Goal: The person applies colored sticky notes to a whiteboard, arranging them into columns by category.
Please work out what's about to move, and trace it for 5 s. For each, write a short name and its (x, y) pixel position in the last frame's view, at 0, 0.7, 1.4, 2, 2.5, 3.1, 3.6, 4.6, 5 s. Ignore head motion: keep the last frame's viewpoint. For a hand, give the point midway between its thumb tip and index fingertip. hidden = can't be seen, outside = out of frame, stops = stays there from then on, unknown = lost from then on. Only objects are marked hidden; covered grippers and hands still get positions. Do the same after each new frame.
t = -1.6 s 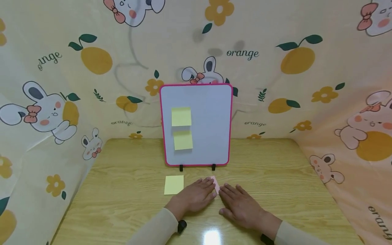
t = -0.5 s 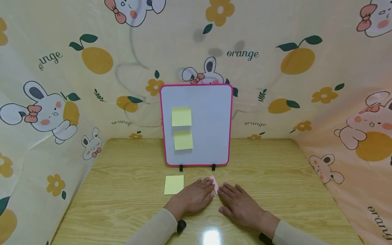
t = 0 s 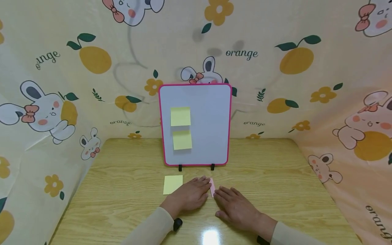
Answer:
right hand: (219, 203) (219, 202) (219, 195) (218, 193) (218, 193) (220, 190) (219, 187) stops

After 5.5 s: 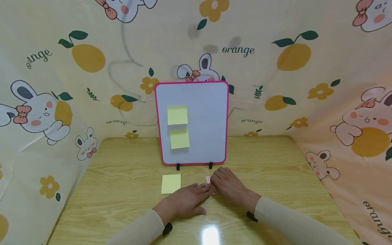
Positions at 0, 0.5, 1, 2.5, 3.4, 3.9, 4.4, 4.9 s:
pink sticky note strip: (208, 180) (208, 179) (209, 178) (213, 145) (206, 112) (205, 109) (204, 111) (204, 114)
right hand: (215, 184) (214, 180) (216, 174) (220, 147) (213, 115) (212, 113) (212, 114) (212, 119)

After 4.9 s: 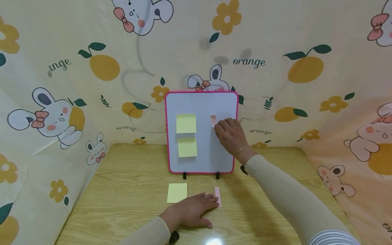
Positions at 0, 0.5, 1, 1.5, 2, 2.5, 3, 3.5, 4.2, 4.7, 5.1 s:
right hand: (221, 128) (220, 132) (219, 135) stops

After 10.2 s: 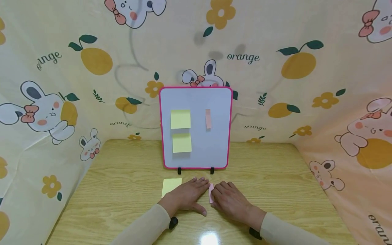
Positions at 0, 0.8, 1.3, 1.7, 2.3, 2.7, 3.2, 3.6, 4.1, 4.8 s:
pink sticky note strip: (211, 193) (211, 192) (211, 191) (211, 189) (211, 188) (210, 188) (210, 187) (210, 186) (210, 182) (211, 176)
right hand: (216, 200) (216, 199) (216, 198) (217, 194) (217, 190) (217, 190) (217, 187) (218, 185) (216, 177) (217, 169)

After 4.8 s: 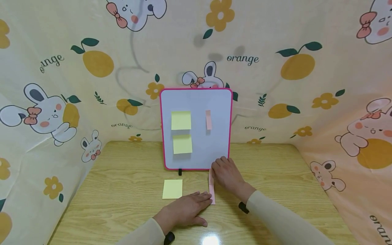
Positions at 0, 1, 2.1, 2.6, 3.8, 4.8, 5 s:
pink sticky note strip: (211, 177) (208, 144) (209, 140) (210, 141) stops
right hand: (217, 170) (218, 148) (218, 144) (219, 145) (216, 147) (214, 156) (214, 157)

